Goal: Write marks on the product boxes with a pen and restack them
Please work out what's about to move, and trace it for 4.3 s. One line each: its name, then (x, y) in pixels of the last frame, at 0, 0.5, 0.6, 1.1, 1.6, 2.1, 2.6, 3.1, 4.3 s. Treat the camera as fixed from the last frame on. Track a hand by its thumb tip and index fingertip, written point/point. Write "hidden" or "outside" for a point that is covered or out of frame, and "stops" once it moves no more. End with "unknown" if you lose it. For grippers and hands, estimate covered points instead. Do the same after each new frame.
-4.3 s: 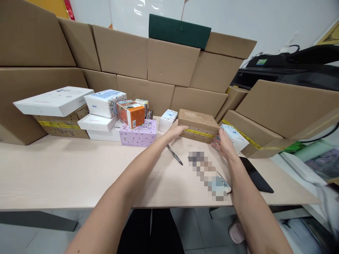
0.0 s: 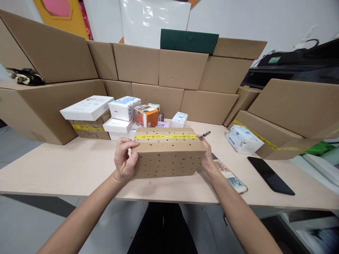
brown dotted box with yellow tape: (167, 152) (165, 152) (165, 153) (167, 157) (170, 155) (166, 160) (164, 160) (164, 160) (163, 155)
black pen: (205, 135) (200, 134) (199, 134) (195, 133) (203, 133) (219, 136) (208, 129) (204, 129) (211, 167)
left hand: (136, 153)/(138, 145) (139, 152)/(137, 132) (136, 149)/(136, 130) (137, 135)/(148, 142) (177, 174)/(179, 169) (218, 189)/(227, 176) (212, 181)/(213, 171) (212, 182)/(210, 173) (203, 170)/(202, 162)

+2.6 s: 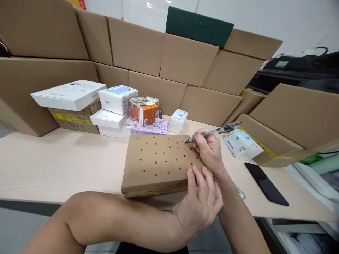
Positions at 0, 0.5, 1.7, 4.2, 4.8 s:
brown dotted box with yellow tape: (160, 164) (160, 164) (159, 158) (162, 157) (163, 156)
black pen: (213, 133) (206, 133) (224, 177) stops
phone in patterned case: (240, 193) (240, 193) (240, 193) (224, 173) (213, 166)
left hand: (213, 193)/(215, 181) (213, 194)/(212, 184) (203, 179)/(202, 170) (201, 180)/(205, 164) (209, 191)/(210, 175)
right hand: (195, 131)/(193, 138) (191, 134)/(190, 142) (204, 146)/(204, 149) (238, 158)/(202, 143) (210, 170)/(213, 157)

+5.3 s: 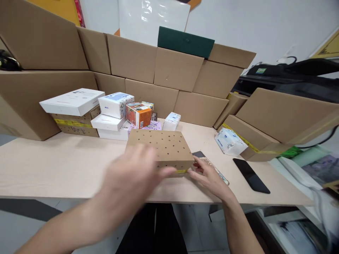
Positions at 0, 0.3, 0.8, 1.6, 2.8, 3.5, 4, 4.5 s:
brown dotted box with yellow tape: (163, 150) (156, 152) (209, 130) stops
black pen: (200, 160) (200, 160) (200, 160) (200, 160) (180, 142) (178, 139) (178, 138) (179, 140)
white and blue floral tissue pack: (171, 122) (171, 122) (171, 122) (176, 120) (165, 158) (163, 155) stops
left hand: (164, 167)/(151, 153) (133, 172)/(128, 154) (189, 137)/(189, 120) (178, 125)/(175, 120) (151, 173)/(150, 143) (150, 166)/(153, 147) stops
right hand: (190, 170)/(188, 157) (183, 168)/(180, 159) (223, 142)/(223, 137) (226, 144)/(225, 140) (181, 150)/(180, 149) (180, 147)/(180, 137) stops

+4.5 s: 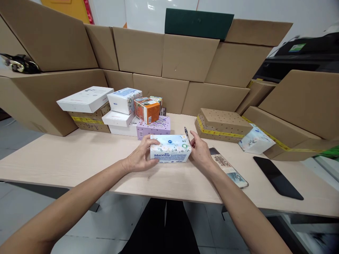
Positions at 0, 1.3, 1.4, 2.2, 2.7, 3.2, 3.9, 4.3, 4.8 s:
black pen: (188, 136) (190, 137) (190, 137) (190, 136) (190, 137) (190, 138) (203, 133) (201, 133) (198, 128)
left hand: (157, 161)/(159, 145) (156, 167)/(159, 141) (156, 166)/(159, 140) (154, 164)/(159, 140) (156, 158)/(156, 138) (152, 141)/(154, 139) (154, 158)/(154, 134) (154, 143)/(156, 141) (163, 160)/(167, 149)
right hand: (188, 143)/(189, 131) (190, 140)/(193, 129) (190, 140)/(192, 129) (189, 140)/(192, 129) (190, 140)/(192, 129) (189, 140)/(192, 129) (199, 130)/(201, 133) (206, 127)/(202, 129) (189, 127)/(191, 131)

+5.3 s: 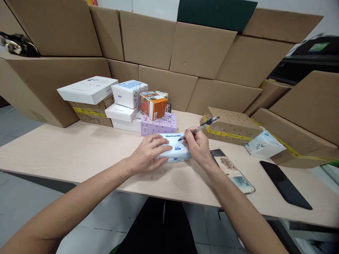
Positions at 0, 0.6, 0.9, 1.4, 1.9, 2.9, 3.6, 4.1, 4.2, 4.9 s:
black pen: (199, 128) (198, 128) (212, 127) (199, 157) (194, 160) stops
phone in patterned case: (233, 171) (233, 171) (233, 171) (233, 171) (223, 165) hidden (180, 195) (230, 164) (230, 164) (232, 181)
white and blue floral tissue pack: (172, 147) (172, 147) (176, 147) (177, 148) (174, 149) (161, 147) (159, 147) (172, 151) (173, 151) (179, 162)
left hand: (166, 158)/(172, 149) (166, 158)/(172, 149) (165, 157)/(172, 147) (165, 157)/(172, 147) (165, 157)/(172, 147) (163, 157)/(170, 151) (164, 160)/(168, 153) (164, 157)/(169, 144) (164, 158)/(166, 138) (164, 164)/(166, 139)
right hand: (186, 130)/(186, 135) (184, 130)/(185, 135) (199, 128)/(200, 135) (194, 148)/(199, 153) (219, 168)/(223, 160) (195, 153)/(172, 150) (190, 151)/(167, 147) (225, 157)/(228, 147) (222, 162)/(228, 150) (195, 174)/(201, 137)

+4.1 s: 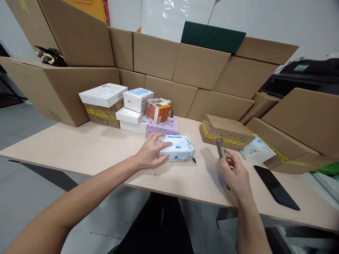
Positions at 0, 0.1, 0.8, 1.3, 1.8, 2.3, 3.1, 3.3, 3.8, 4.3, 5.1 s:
black pen: (194, 160) (194, 160) (194, 160) (194, 160) (194, 160) (194, 160) (194, 160) (194, 160) (194, 160) (194, 160) (211, 135)
phone in patterned case: (223, 159) (225, 162) (234, 168) stops
white and blue floral tissue pack: (176, 148) (176, 148) (181, 156) (208, 132) (240, 122) stops
orange printed box: (157, 110) (157, 110) (157, 110) (157, 110) (157, 110) (156, 111) (177, 150) (178, 151) (176, 152) (176, 158) (177, 156)
left hand: (167, 156)/(171, 144) (167, 157)/(169, 140) (168, 161)/(170, 139) (157, 136)/(157, 128) (151, 136)/(147, 124) (154, 143)/(156, 140) (168, 161)/(166, 135) (169, 162)/(166, 137) (162, 159)/(170, 140) (163, 157)/(170, 142) (171, 171)/(170, 146)
right hand: (221, 157)/(224, 150) (219, 163)/(224, 153) (194, 171)/(200, 140) (211, 143)/(225, 127) (223, 125)/(242, 115) (157, 114)/(162, 103) (180, 160)/(176, 141) (183, 161)/(178, 140) (187, 158)/(181, 141) (190, 145)/(191, 145) (204, 132)/(202, 135)

